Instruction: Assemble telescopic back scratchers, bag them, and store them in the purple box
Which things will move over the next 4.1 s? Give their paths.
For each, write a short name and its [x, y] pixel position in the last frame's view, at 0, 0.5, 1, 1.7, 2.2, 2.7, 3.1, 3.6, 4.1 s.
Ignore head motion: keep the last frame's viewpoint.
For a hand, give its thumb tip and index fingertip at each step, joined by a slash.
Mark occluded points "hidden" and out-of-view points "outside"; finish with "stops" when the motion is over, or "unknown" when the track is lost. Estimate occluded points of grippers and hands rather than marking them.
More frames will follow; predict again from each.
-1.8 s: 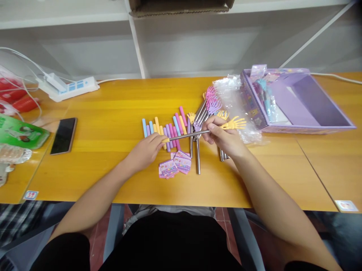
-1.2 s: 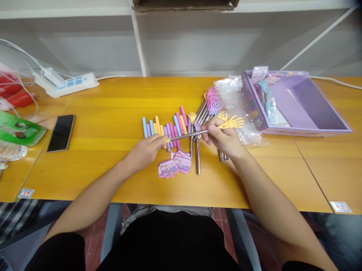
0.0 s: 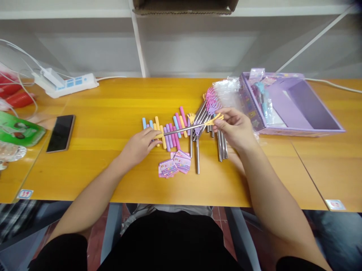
telescopic back scratcher with yellow claw: [191, 128] [187, 134] [187, 135] [185, 137] [184, 134] [183, 138] [181, 140] [179, 142] [178, 144]
yellow foam handle grip: [157, 136] [157, 138] [158, 139] [159, 141] [157, 138] [157, 142] [158, 144] [159, 146] [160, 147]
left hand: [161, 140]/[162, 137] [158, 140]/[159, 140] [159, 142]/[160, 141] [162, 144]/[162, 143] [161, 140]/[159, 136] [162, 143]/[160, 141] [164, 145]/[163, 143] [168, 146]/[165, 145] [169, 148]/[166, 146]
right hand: [213, 122]/[215, 114] [207, 130]/[208, 129] [203, 133]/[204, 131] [199, 136]/[199, 134] [201, 131]/[201, 130] [198, 135]/[200, 134] [195, 138]/[197, 136] [193, 140]/[195, 139] [192, 141]/[194, 141]

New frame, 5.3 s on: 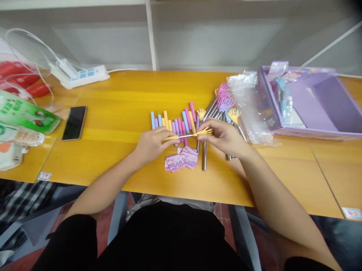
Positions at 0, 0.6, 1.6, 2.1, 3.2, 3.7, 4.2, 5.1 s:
telescopic back scratcher with yellow claw: [184, 136] [184, 153] [191, 153] [199, 159] [186, 160] [179, 164] [181, 164] [202, 164]
yellow foam handle grip: [169, 139] hidden hidden [111, 149] [164, 159] [169, 165] [169, 165] [114, 156]
left hand: [177, 140]/[175, 138] [179, 160]/[182, 151] [121, 152]/[117, 155] [108, 147]/[108, 150] [157, 160]/[157, 161] [168, 165]/[166, 164] [172, 167]/[165, 165] [109, 154]/[108, 159]
right hand: [196, 137]/[198, 133] [207, 154]/[197, 152] [282, 159]/[269, 153] [293, 168]/[284, 161] [208, 157]/[212, 161] [197, 164]/[195, 165] [198, 163]/[196, 165] [293, 160]/[290, 166]

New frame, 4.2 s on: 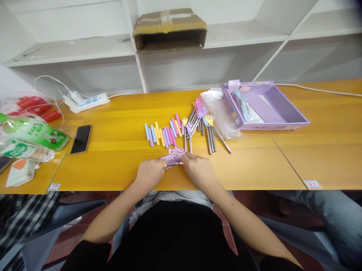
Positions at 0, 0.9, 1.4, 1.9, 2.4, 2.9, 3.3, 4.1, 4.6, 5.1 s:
telescopic back scratcher with yellow claw: [174, 163] [191, 161] [190, 162] [190, 161] [180, 164] [173, 170] [173, 170] [178, 167] [189, 165] [189, 169]
yellow foam handle grip: [165, 166] [117, 163] [121, 164] [120, 165] [152, 167] [167, 171] [166, 170] [152, 168] [119, 166] [122, 172]
left hand: [167, 167]/[161, 167] [114, 161]/[112, 166] [117, 162]/[118, 166] [117, 163]/[118, 166] [146, 167]/[147, 170] [160, 170]/[162, 172] [160, 169]/[161, 171] [145, 163]/[146, 169] [115, 161]/[114, 169] [120, 165]/[119, 173]
right hand: [187, 161]/[186, 163] [259, 149]/[261, 155] [253, 155]/[256, 159] [254, 153]/[256, 159] [211, 160]/[210, 162] [189, 166]/[188, 169] [190, 166]/[187, 169] [210, 164]/[206, 166] [254, 155]/[258, 161] [250, 159]/[257, 167]

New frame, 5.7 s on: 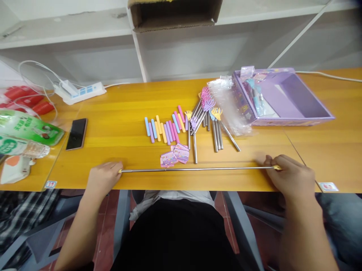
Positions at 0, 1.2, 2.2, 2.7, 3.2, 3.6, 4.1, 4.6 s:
telescopic back scratcher with yellow claw: [197, 169] [177, 174] [157, 121] [163, 129] [168, 129] [174, 133] [196, 120] [184, 134]
yellow foam handle grip: [120, 172] hidden [154, 130] [158, 136] [162, 138] [170, 139] [184, 129] hidden
clear plastic bag: hidden hidden [231, 101] [243, 98] [188, 112] [167, 134] [155, 124] [148, 121]
left hand: [115, 168]/[117, 172] [170, 176]/[169, 176] [157, 128]/[152, 127] [163, 136]/[159, 132] [171, 142]/[173, 143] [175, 149]/[173, 152] [169, 141]/[164, 147] [146, 122]/[146, 127]
right hand: [266, 159]/[274, 169] [194, 167]/[191, 171] [232, 114]/[240, 111] [249, 106]/[249, 105] [196, 121]/[198, 121] [182, 134]/[178, 134] [196, 118]/[192, 122] [185, 135]/[190, 146]

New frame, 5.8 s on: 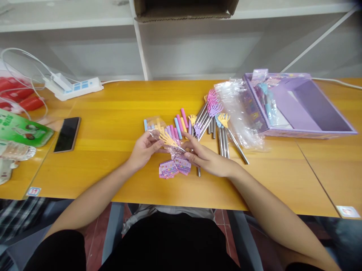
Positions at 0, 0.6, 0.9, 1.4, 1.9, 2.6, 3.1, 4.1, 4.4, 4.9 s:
telescopic back scratcher with yellow claw: [182, 149] [169, 142] [159, 137] [158, 137] [157, 136] [157, 132] [155, 131] [160, 133] stops
yellow foam handle grip: hidden [180, 151] [173, 148] [170, 148] [170, 150] [168, 147] [163, 144] [170, 148] stops
clear plastic bag: [158, 134] [147, 125] [143, 123] [147, 126] [149, 125] [152, 124] [153, 128] [155, 125] [154, 128] [157, 127]
left hand: [163, 141]/[162, 135] [146, 126]/[144, 128] [138, 120]/[137, 123] [156, 132]/[150, 128] [160, 136]/[154, 131] [173, 153]/[165, 142] [170, 148]/[163, 139] [173, 154]/[170, 144] [177, 164]/[168, 144] [176, 161]/[170, 144]
right hand: [185, 155]/[178, 133] [186, 163]/[177, 136] [186, 162]/[173, 147] [182, 163]/[176, 155] [180, 163]/[183, 157] [177, 163]/[186, 157] [181, 162]/[175, 159] [182, 156]/[182, 155] [180, 156]/[184, 157] [179, 157]/[179, 153]

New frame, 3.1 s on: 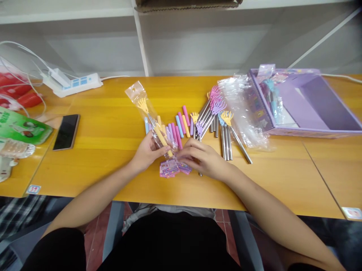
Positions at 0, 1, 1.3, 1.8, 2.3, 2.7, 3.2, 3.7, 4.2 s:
telescopic back scratcher with yellow claw: [156, 129] [161, 131] [159, 133] [162, 132] [165, 134] [175, 169] [171, 181] [174, 203] [174, 203]
yellow foam handle grip: [163, 142] [171, 146] [170, 148] [171, 148] [172, 150] [175, 189] [171, 199] [173, 221] [173, 221]
clear plastic bag: [154, 126] [155, 123] [154, 125] [157, 125] [161, 125] [175, 162] [173, 181] [175, 196] [175, 196]
pink and purple label card: hidden hidden hidden hidden hidden hidden hidden [184, 158] [193, 140]
left hand: [171, 147]/[164, 137] [175, 153]/[171, 142] [178, 164]/[170, 142] [177, 160]/[171, 143] [176, 163]/[173, 146] [166, 140]/[168, 137] [170, 146]/[166, 145] [178, 162]/[172, 166] [175, 156]/[172, 162]
right hand: [182, 161]/[177, 158] [183, 155]/[184, 154] [181, 155]/[186, 157] [180, 156]/[180, 152] [180, 157]/[181, 159] [184, 203]/[182, 202] [185, 173]/[187, 170] [186, 164]/[190, 159] [197, 143]/[202, 141]

